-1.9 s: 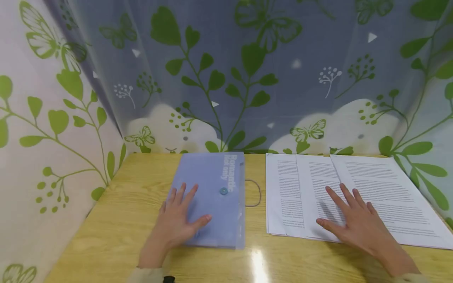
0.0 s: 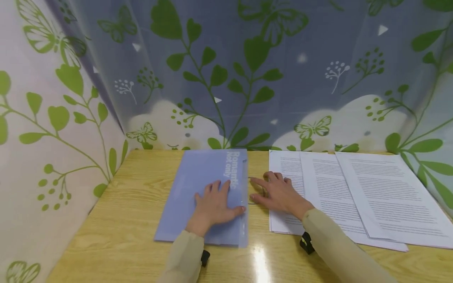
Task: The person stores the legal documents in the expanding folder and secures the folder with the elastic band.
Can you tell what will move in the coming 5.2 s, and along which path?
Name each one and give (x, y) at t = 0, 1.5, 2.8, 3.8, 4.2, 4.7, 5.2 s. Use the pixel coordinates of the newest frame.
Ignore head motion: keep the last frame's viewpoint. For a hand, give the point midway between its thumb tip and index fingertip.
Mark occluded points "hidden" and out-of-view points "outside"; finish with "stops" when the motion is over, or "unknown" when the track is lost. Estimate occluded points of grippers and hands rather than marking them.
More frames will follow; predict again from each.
translucent lavender expanding folder: (202, 190) (205, 191) (208, 195) (211, 196) stops
left hand: (237, 191) (241, 190) (229, 175) (206, 161) stops
right hand: (250, 185) (246, 186) (247, 187) (248, 188) (250, 186) (284, 178) (344, 178)

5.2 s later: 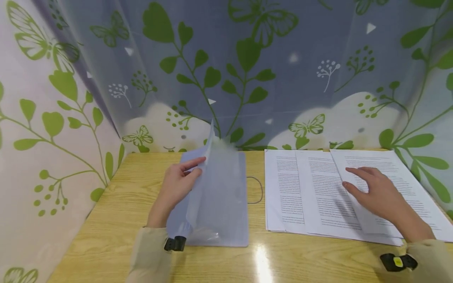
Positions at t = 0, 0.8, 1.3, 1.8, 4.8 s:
right hand: (338, 176) (379, 181) (402, 184) (409, 189) unknown

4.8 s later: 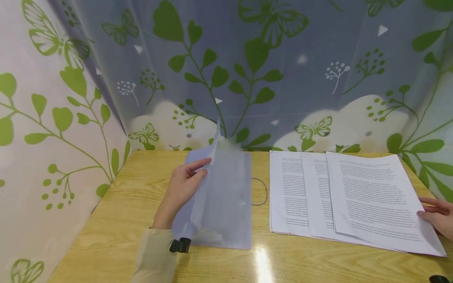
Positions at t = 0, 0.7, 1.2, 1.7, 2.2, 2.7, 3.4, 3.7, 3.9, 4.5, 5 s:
sheaf of printed documents: hidden (376, 190) (365, 188) (353, 185) (336, 183) (321, 184) (305, 177) (297, 173) (291, 172) (276, 172) (265, 173)

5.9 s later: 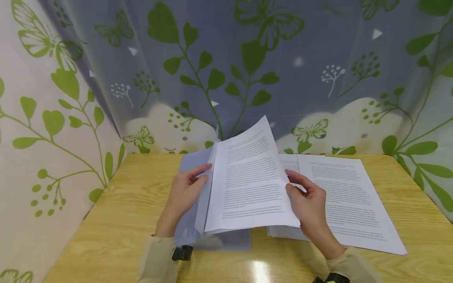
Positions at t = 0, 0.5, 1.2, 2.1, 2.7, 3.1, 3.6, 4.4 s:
sheaf of printed documents: (247, 179) (242, 180) (235, 183) (231, 184) (228, 185) (228, 185) (226, 186) (223, 187)
right hand: (283, 176) (277, 177) (268, 179) (260, 178) (256, 181) (254, 180) (246, 181) (239, 182)

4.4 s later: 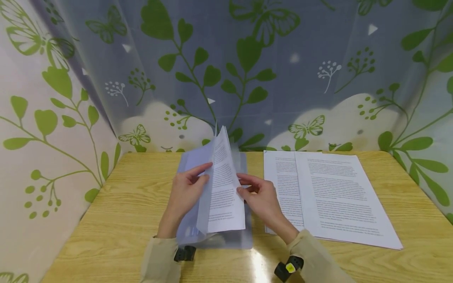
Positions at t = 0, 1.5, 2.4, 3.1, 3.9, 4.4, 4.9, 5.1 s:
right hand: (237, 180) (229, 180) (228, 181) (232, 180) (242, 180) (255, 183) (267, 182) (273, 182)

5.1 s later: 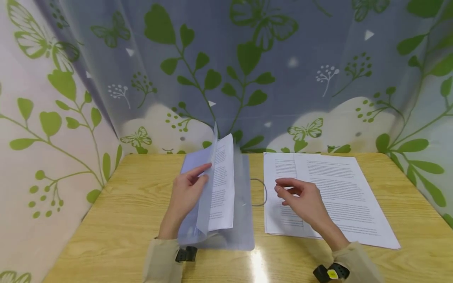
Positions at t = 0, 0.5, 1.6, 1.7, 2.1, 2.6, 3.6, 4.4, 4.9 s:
right hand: (273, 183) (294, 183) (327, 184) (330, 185) (339, 188) (351, 191) (372, 195) (368, 203) (369, 206)

